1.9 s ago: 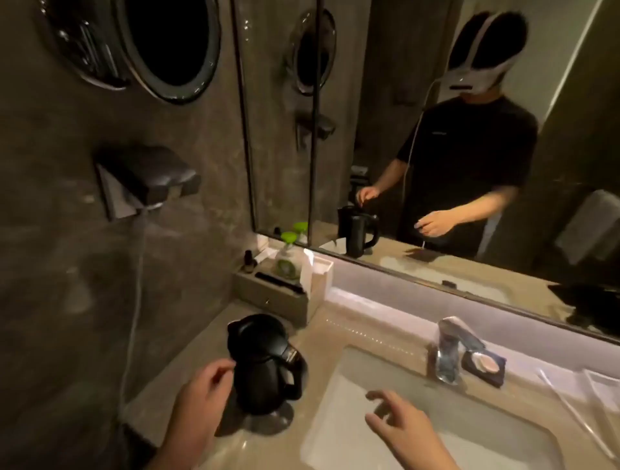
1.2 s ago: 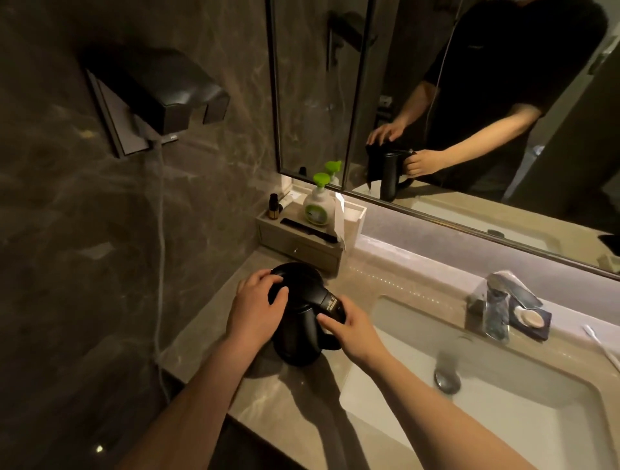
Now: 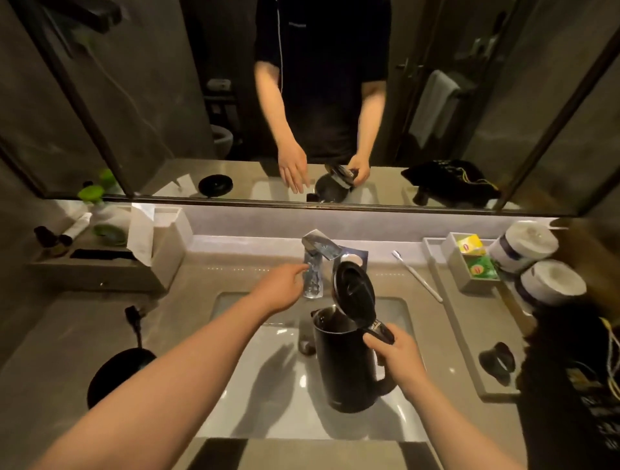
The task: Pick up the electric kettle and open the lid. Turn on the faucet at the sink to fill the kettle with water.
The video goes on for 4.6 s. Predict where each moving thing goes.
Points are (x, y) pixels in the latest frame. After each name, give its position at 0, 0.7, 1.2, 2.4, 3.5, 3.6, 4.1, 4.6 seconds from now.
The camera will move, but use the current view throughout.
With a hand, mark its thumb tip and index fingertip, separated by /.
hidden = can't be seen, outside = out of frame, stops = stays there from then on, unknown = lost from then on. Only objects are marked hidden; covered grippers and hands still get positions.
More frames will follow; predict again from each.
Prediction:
black electric kettle: (346, 354) (329, 333) (325, 330) stops
left hand: (302, 277)/(309, 265) (321, 272)/(329, 248) (325, 247)/(327, 242) (309, 261)/(319, 236) (310, 264)/(320, 237) stops
right hand: (365, 340)/(368, 340) (350, 320)/(351, 318) (345, 317)/(347, 317) stops

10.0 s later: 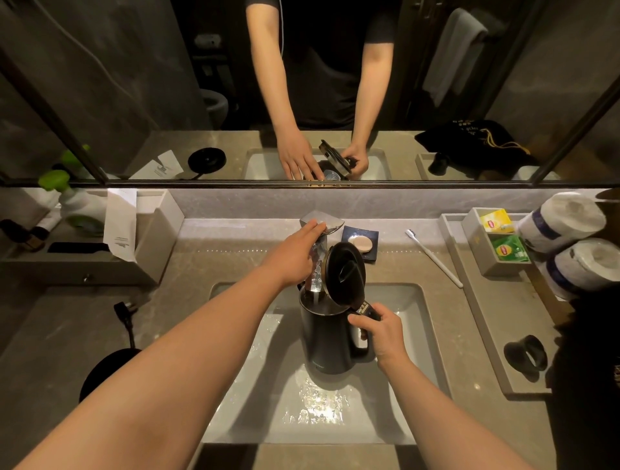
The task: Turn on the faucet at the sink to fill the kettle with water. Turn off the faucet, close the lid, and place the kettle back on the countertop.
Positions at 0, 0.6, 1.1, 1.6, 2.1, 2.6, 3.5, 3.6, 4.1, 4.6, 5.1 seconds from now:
black electric kettle: (330, 327) (330, 326) (331, 326) (329, 327) (328, 327) (327, 327) (357, 351) (366, 357) (378, 351) (340, 358) (213, 363)
left hand: (313, 255)/(323, 220) (312, 256)/(322, 220) (311, 255)/(323, 220) (313, 257)/(323, 220) (311, 256)/(323, 220) (307, 255)/(324, 222) (349, 277)/(357, 253) (354, 279)/(367, 255) (339, 296)/(355, 279) (300, 312)/(297, 266) (153, 332)/(155, 306)
right hand: (349, 317)/(355, 318) (349, 318)/(356, 319) (352, 319)/(360, 320) (349, 319)/(357, 319) (349, 318)/(357, 320) (349, 318)/(357, 317) (379, 347)/(393, 345) (390, 353)/(403, 348) (422, 353)/(433, 346) (388, 357)/(406, 349) (261, 342)/(270, 321)

